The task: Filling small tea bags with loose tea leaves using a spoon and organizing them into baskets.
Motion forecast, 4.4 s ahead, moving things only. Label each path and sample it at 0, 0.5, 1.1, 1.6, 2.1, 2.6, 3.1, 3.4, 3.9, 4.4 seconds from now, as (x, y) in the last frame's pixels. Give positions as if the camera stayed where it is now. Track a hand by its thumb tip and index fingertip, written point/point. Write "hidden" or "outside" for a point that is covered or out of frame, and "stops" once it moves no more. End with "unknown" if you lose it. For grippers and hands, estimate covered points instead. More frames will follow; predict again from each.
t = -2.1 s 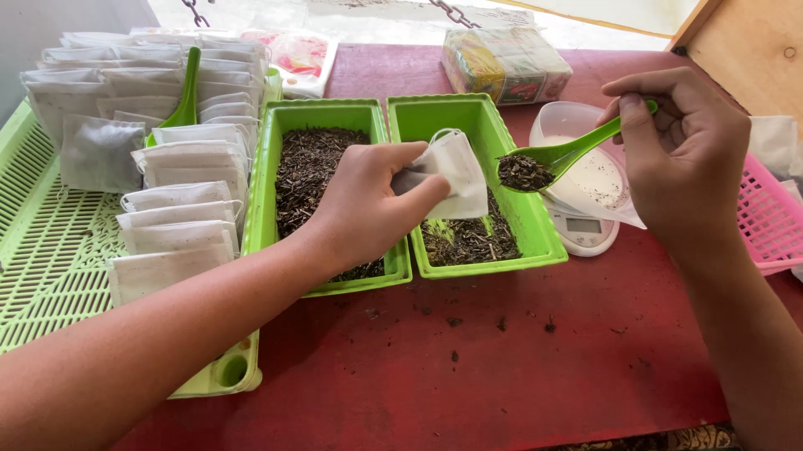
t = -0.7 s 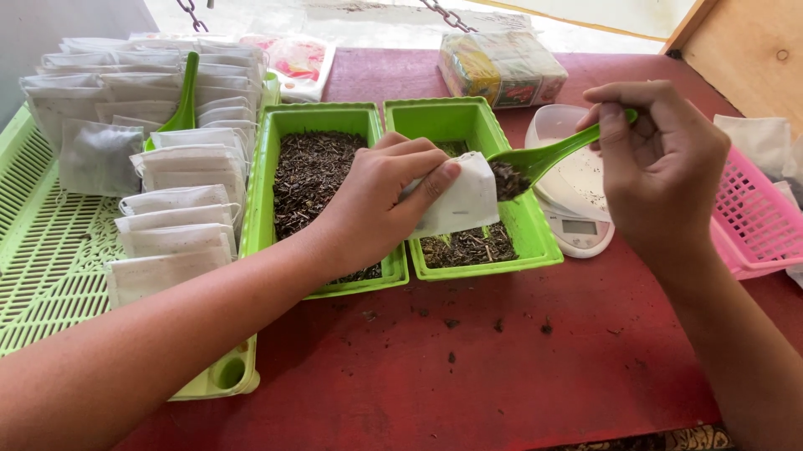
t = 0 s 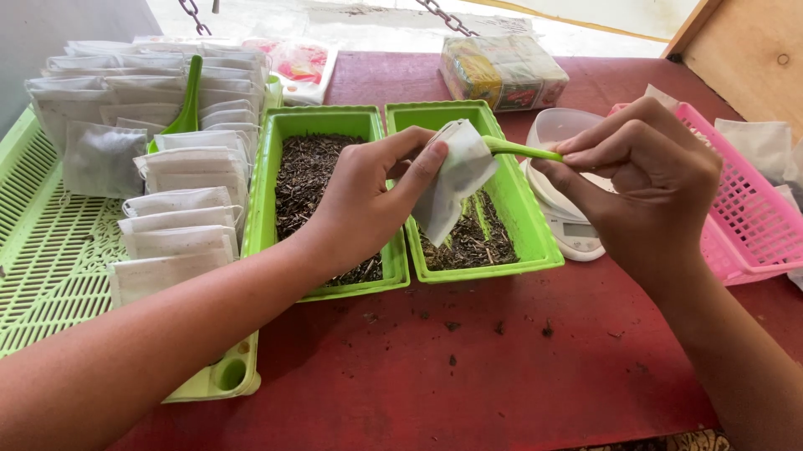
green plastic spoon: (504, 147) (530, 107) (499, 196) (463, 210) stops
white drawstring tea bag: (454, 175) (452, 140) (458, 164) (473, 163) (486, 158) (484, 162) (486, 175) (483, 201) (482, 186) (476, 207)
left hand: (444, 150)/(450, 162) (449, 162)/(447, 156) (453, 176)/(454, 141) (459, 169)/(452, 185) (483, 218)/(473, 167) (468, 199)/(469, 182) (460, 173)/(470, 176) (472, 193)/(479, 187) (472, 187)/(468, 160) (475, 198)/(451, 199)
right hand: (534, 154)/(571, 170) (555, 136)/(586, 159) (501, 196)/(526, 206) (489, 215)/(501, 202) (517, 179)/(521, 195) (511, 189)/(513, 178) (507, 191)/(517, 184) (507, 184)/(512, 189) (492, 198)/(514, 206) (487, 214)/(500, 211)

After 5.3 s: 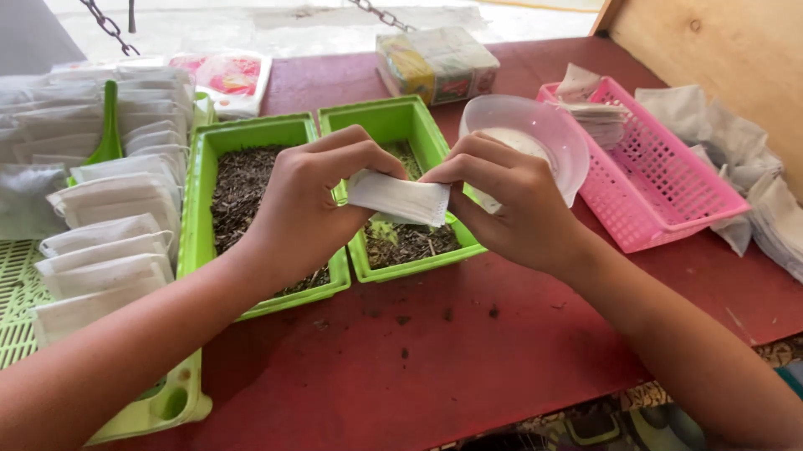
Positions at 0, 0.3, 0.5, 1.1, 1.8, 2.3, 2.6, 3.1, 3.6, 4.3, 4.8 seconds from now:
white drawstring tea bag: (399, 200) (452, 161) (489, 128) (698, 71) (690, 115) (680, 110) stops
stack of empty tea bags: (778, 225) (778, 225) (778, 225) (778, 225) (778, 225) (778, 225) (778, 225) (794, 227) outside (610, 113) (632, 178)
left hand: (372, 192)/(404, 183) (457, 153)/(450, 149) (491, 133)/(501, 117) (690, 78)/(707, 58) (671, 110)/(677, 103) (585, 104)/(579, 90) (617, 176)/(623, 156) (776, 269)/outside outside (601, 96)/(606, 97) (606, 160)/(622, 145)
right hand: (435, 184)/(424, 184) (482, 142)/(492, 155) (520, 115)/(520, 115) (729, 66)/(730, 64) (706, 115)/(711, 109) (778, 76)/(765, 67) outside (801, 243)/outside outside (648, 123)/(670, 89) (648, 194)/(661, 190)

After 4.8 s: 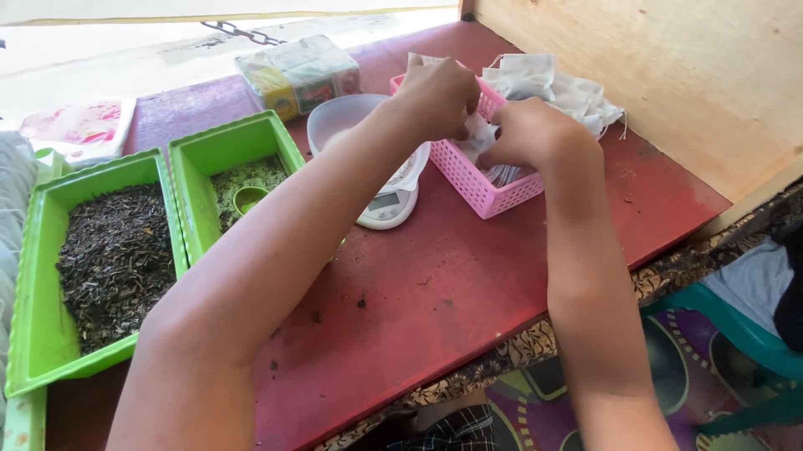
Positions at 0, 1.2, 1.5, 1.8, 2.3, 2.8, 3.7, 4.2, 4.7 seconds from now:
green plastic spoon: (251, 200) (251, 200) (251, 200) (251, 216) (234, 156) (259, 176) (264, 76) (169, 220) (210, 202)
green rectangular plastic tub: (246, 190) (246, 190) (246, 190) (246, 190) (246, 190) (246, 190) (99, 131) (50, 132) (27, 131)
green rectangular plastic tub: (105, 263) (105, 263) (105, 263) (105, 263) (105, 263) (105, 263) (105, 263) (93, 269) (157, 249)
left hand: (458, 136)/(469, 120) (181, 239)/(184, 231) (174, 238)/(165, 226) (175, 239)/(162, 223) (192, 253)/(155, 220) (192, 246)/(149, 266) outside outside outside
right hand: (484, 162)/(500, 155) (283, 216)/(295, 203) (248, 245)/(259, 199) (236, 252)/(279, 207) (242, 199)/(297, 169) (304, 190)/(312, 176) (212, 153)/(216, 130) (152, 300)/(204, 255) (234, 256)/(252, 221)

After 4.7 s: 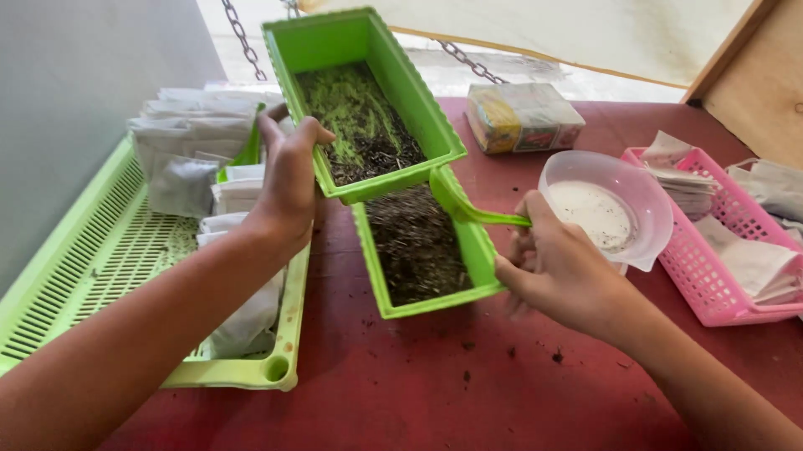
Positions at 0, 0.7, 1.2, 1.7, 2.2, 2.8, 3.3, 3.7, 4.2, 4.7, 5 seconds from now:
green plastic spoon: (469, 208) (500, 247) (534, 211) (539, 155) (505, 165) (490, 173) (469, 196) (482, 180) (526, 133) (510, 148) (482, 175)
green rectangular plastic tub: (359, 108) (369, 128) (381, 125) (431, 98) (467, 118) (475, 119) (465, 120) (472, 118) (483, 110) stops
green rectangular plastic tub: (420, 232) (487, 228) (501, 242) stops
left hand: (327, 134)/(287, 105) (338, 171)/(314, 121) (353, 167)/(323, 112) (419, 143)/(391, 95) (438, 163)/(409, 111) (441, 164)/(423, 114) (437, 158)/(413, 107) (443, 164)/(416, 114) (461, 175)/(417, 111) (471, 179)/(413, 99) (472, 181)/(431, 107)
right hand: (491, 265)/(512, 241) (551, 291)/(566, 272) (543, 247)/(597, 234) (577, 164)/(584, 166) (539, 197)/(532, 176) (529, 203)/(517, 184) (521, 210)/(495, 194) (528, 206)/(509, 177) (571, 176)/(574, 144) (552, 189)/(548, 158) (522, 211)/(513, 182)

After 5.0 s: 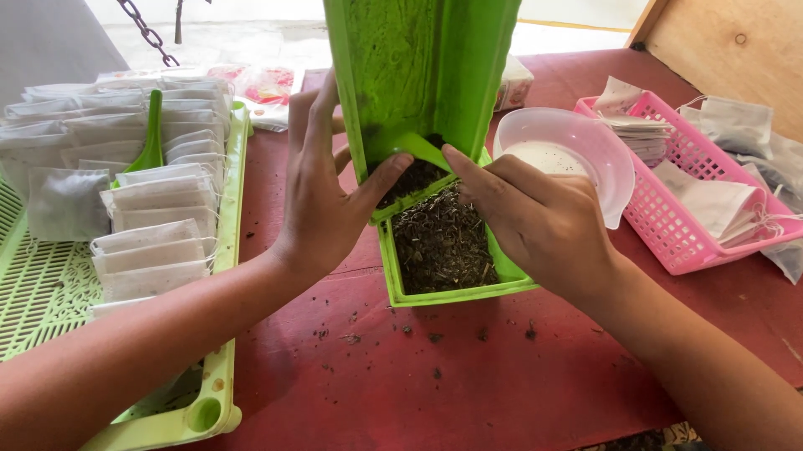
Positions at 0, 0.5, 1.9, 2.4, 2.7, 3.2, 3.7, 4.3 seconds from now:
green plastic spoon: (420, 147) (414, 162) hidden (442, 132) (449, 125) (439, 139) (439, 128) (441, 139)
green rectangular plastic tub: (417, 69) (413, 70) (498, 115) (385, 93) (376, 89) (331, 61) (345, 64) (294, 115)
left hand: (406, 155)/(341, 68) (418, 169)/(350, 94) (399, 187)/(359, 151) (421, 193)/(397, 147) (424, 194)/(394, 144) (412, 172)/(386, 132) (360, 131)/(259, 73) (233, 97)/(244, 108)
right hand: (468, 183)/(451, 150) (467, 191)/(442, 163) (505, 200)/(505, 194) (502, 161)/(477, 121) (507, 156)/(486, 114) (500, 160)/(475, 124) (502, 153)/(484, 120) (521, 165)/(502, 141)

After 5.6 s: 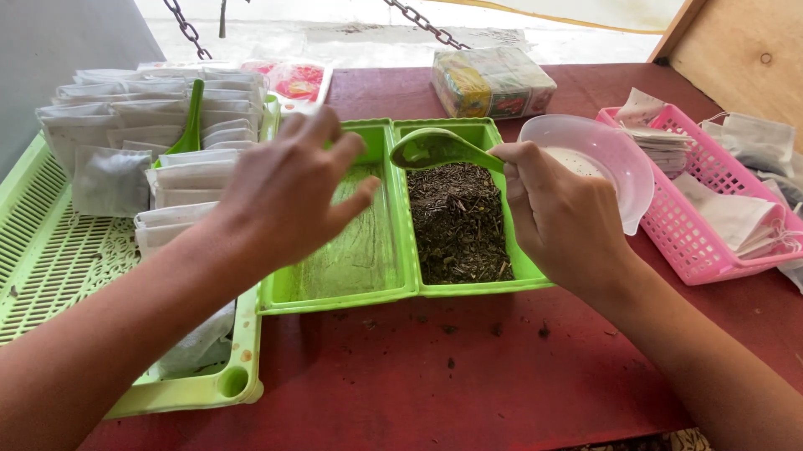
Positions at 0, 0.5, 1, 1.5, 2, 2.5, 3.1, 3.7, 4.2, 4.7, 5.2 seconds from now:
green plastic spoon: (452, 149) (467, 137) (484, 157) (480, 215) (480, 152) (449, 186) (448, 216) (474, 217) (471, 167) (490, 174) (524, 194)
left hand: (379, 185)/(350, 155) (433, 312)/(415, 188) (432, 313)/(411, 193) (434, 312)/(413, 190) (435, 312)/(416, 191) (435, 313)/(415, 193) (436, 312)/(419, 176) (435, 310)/(418, 180) (434, 294)/(420, 183) (434, 286)/(433, 184) (471, 233)/(470, 209)
right hand: (515, 175)/(501, 156) (522, 172)/(514, 148) (528, 159)/(523, 150) (507, 215)/(496, 210) (513, 171)/(500, 141) (494, 201)/(467, 186) (513, 192)/(478, 203) (524, 201)/(486, 222) (513, 173)/(493, 158) (513, 190)/(506, 177) (724, 112)/(733, 111)

